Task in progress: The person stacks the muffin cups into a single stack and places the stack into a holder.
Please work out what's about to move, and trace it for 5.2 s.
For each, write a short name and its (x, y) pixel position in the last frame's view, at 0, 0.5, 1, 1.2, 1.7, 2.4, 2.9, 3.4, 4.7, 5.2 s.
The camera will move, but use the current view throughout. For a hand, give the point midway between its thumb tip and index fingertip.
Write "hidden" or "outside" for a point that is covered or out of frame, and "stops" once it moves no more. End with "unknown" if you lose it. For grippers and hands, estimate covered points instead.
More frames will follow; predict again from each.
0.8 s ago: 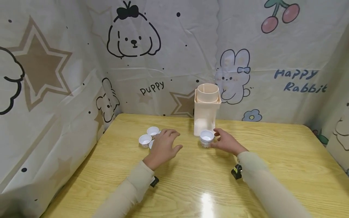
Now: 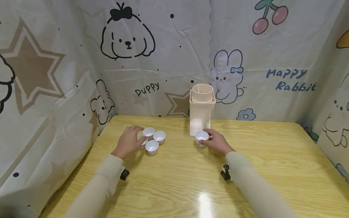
white muffin cup: (148, 133) (148, 133) (150, 131) (150, 131) (151, 130) (159, 121) (177, 124) (199, 127) (203, 134) hidden
left hand: (146, 132) (147, 127) (152, 131) (152, 132) (153, 130) (162, 121) (179, 124) (198, 127) (202, 132) (188, 126)

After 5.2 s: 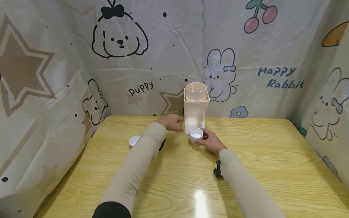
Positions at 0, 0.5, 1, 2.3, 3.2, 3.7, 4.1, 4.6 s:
white muffin cup: (155, 136) (155, 136) (157, 135) (161, 130) (184, 124) (196, 128) stops
left hand: (183, 124) (161, 127) (159, 133) (163, 129) (186, 124) (197, 127) stops

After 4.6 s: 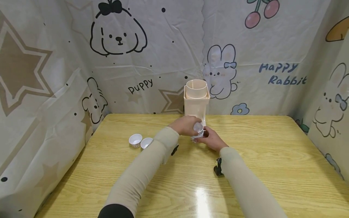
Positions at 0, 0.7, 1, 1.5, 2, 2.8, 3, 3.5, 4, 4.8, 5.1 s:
white muffin cup: (146, 144) (146, 144) (146, 144) (146, 144) (148, 144) (148, 144) (148, 144) (155, 141) (170, 134) (191, 123) (197, 125)
left hand: (198, 127) (190, 126) (180, 127) (160, 133) (151, 142) (151, 143) (152, 143) (158, 140) (172, 134) (192, 125) (197, 127)

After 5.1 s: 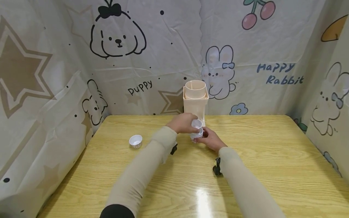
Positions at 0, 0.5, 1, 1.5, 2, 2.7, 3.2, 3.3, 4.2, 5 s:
white muffin cup: (136, 142) (136, 142) (136, 142) (136, 142) (136, 142) (136, 142) (137, 140) (137, 140) (138, 139) (166, 126)
left hand: (197, 127) (198, 128) (197, 127) (191, 126) (175, 130) (144, 134) (141, 138) (141, 138) (142, 137) (169, 125)

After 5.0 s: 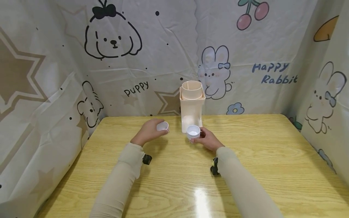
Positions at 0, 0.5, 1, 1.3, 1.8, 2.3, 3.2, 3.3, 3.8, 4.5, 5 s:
stack of white muffin cups: (194, 133) (194, 134) (195, 136) (195, 136) (194, 134) (195, 133) (195, 134) (195, 134) (201, 130) (227, 110) (215, 73)
white muffin cup: (162, 127) (190, 123) (196, 127) (196, 128) hidden hidden hidden hidden hidden hidden hidden
left hand: (166, 126) (191, 123) (196, 127) (197, 127) (195, 123) (182, 124) (185, 130) (185, 130) (187, 129) (188, 132) (189, 133)
right hand: (192, 133) (192, 133) (192, 134) (192, 134) (192, 133) (193, 134) (193, 132) (192, 132) (198, 127) (223, 105) (212, 70)

